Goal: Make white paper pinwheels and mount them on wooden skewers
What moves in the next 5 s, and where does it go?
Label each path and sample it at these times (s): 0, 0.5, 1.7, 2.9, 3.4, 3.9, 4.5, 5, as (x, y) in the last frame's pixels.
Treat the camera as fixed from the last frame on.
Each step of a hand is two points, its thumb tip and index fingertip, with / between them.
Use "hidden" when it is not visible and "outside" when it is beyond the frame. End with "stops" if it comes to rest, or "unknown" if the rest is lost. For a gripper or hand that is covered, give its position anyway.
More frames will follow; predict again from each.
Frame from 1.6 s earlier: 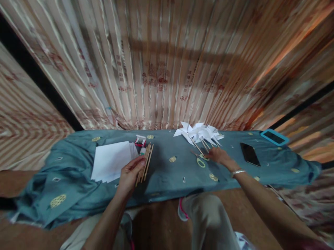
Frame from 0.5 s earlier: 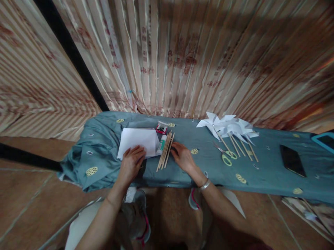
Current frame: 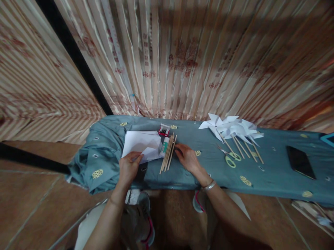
square white paper sheet: (142, 146) (147, 151) (206, 161) (196, 160) (197, 160) (197, 161) stops
left hand: (143, 154)/(143, 155) (139, 152)/(137, 150) (192, 162)/(191, 156) (193, 186)/(196, 173) (192, 186)/(196, 171) (188, 183)/(195, 171) (191, 184)/(196, 170) (184, 184)/(194, 170)
right hand: (177, 151)/(172, 147) (179, 149)/(175, 145) (207, 164)/(202, 159) (203, 160)/(198, 154) (197, 167)/(194, 161) (196, 167)/(193, 160) (224, 169)/(219, 160) (208, 168)/(210, 158)

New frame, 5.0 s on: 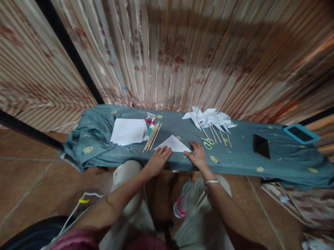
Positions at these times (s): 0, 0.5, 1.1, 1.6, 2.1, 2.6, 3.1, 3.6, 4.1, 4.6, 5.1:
square white paper sheet: (173, 144) (171, 144) (170, 144) (179, 147) (182, 144) (175, 144) (172, 143) stops
left hand: (163, 162)/(172, 152) (164, 161)/(172, 152) (149, 163)/(158, 155) (170, 157)/(172, 150) (176, 156)/(179, 151) (177, 159)/(179, 151) (176, 160)/(177, 152) (176, 160)/(176, 150) (175, 160)/(177, 151) (174, 160)/(175, 148) (176, 158)/(175, 146)
right hand: (186, 151)/(188, 143) (183, 149)/(187, 143) (184, 149)/(187, 142) (190, 154)/(190, 149) (193, 153)/(187, 151) (174, 140)/(172, 141) (172, 139)/(170, 140) (171, 139)/(169, 140) (170, 139)/(168, 140) (170, 140)/(169, 138) (170, 140)/(169, 137)

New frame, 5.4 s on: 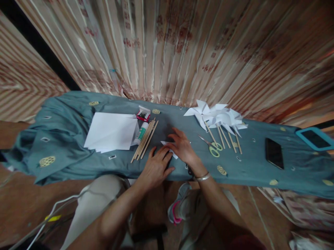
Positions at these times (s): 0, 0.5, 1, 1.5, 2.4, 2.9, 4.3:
square white paper sheet: (170, 148) (175, 145) (175, 147) (177, 147) (177, 148) (178, 149) (176, 145)
left hand: (173, 167)/(173, 153) (171, 163)/(173, 153) (171, 163)/(173, 152) (169, 160)/(171, 151) (169, 160)/(172, 152) (169, 160)/(172, 152) (171, 156)/(169, 137)
right hand: (168, 142)/(167, 138) (181, 163)/(172, 154) (182, 164)/(172, 154) (176, 169)/(172, 154) (183, 155)/(185, 145) (174, 170)/(173, 157) (175, 158)/(189, 140)

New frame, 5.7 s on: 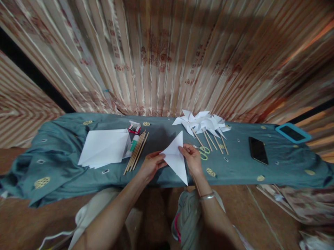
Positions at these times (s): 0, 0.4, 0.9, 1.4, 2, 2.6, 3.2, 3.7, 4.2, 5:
green-handled scissors: (202, 151) (202, 151) (202, 151) (202, 151) (202, 151) (202, 151) (202, 151) (200, 150) (203, 165) (183, 179)
square white paper sheet: (175, 156) (170, 160) (165, 152) (166, 151) (173, 147) (173, 152) (174, 168) (165, 154) (163, 151) (165, 137)
left hand: (168, 155)/(166, 152) (165, 151)/(164, 154) (163, 149)/(163, 149) (164, 149)/(164, 149) (156, 150)/(153, 144) (156, 159)/(153, 154) (164, 174)/(161, 172) (155, 163)/(151, 161) (153, 161)/(149, 159) (159, 154)/(156, 144)
right hand: (179, 147)/(180, 148) (174, 151)/(171, 152) (164, 156)/(164, 147) (166, 154)/(164, 147) (187, 145)/(183, 148) (188, 149)/(187, 148) (190, 151)/(185, 154) (202, 154)/(199, 149) (210, 171)/(206, 164) (190, 187)/(185, 177)

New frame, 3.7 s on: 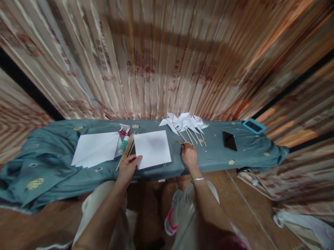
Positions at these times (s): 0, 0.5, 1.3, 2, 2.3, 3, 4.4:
green-handled scissors: (183, 145) (187, 158) (170, 171) (159, 155) (158, 152) stops
square white paper sheet: (152, 149) (150, 146) (151, 134) (148, 122) (153, 124) stops
left hand: (144, 156)/(141, 157) (142, 154)/(139, 154) (147, 147)/(144, 140) (151, 133)/(146, 130) (155, 135)/(150, 132) stops
right hand: (185, 148)/(182, 145) (192, 161)/(189, 156) (176, 176)/(172, 169) (158, 156)/(153, 154) (157, 153)/(151, 153) stops

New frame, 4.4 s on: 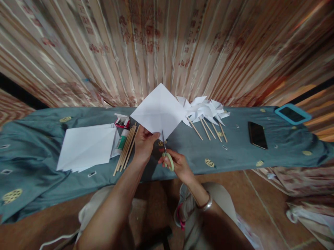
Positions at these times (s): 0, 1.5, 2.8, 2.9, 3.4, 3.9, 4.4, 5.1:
square white paper sheet: (159, 112) (164, 115) (163, 117) (163, 117) (161, 119) (165, 122) stops
left hand: (161, 133)/(154, 125) (165, 136)/(157, 128) (165, 138)/(158, 130) (165, 138)/(158, 130) (161, 132)/(156, 128) (164, 136)/(158, 130) stops
right hand: (162, 157)/(158, 152) (163, 156)/(161, 151) (163, 156)/(161, 151) (163, 156)/(161, 151) (161, 158)/(160, 153) (163, 155)/(165, 156) stops

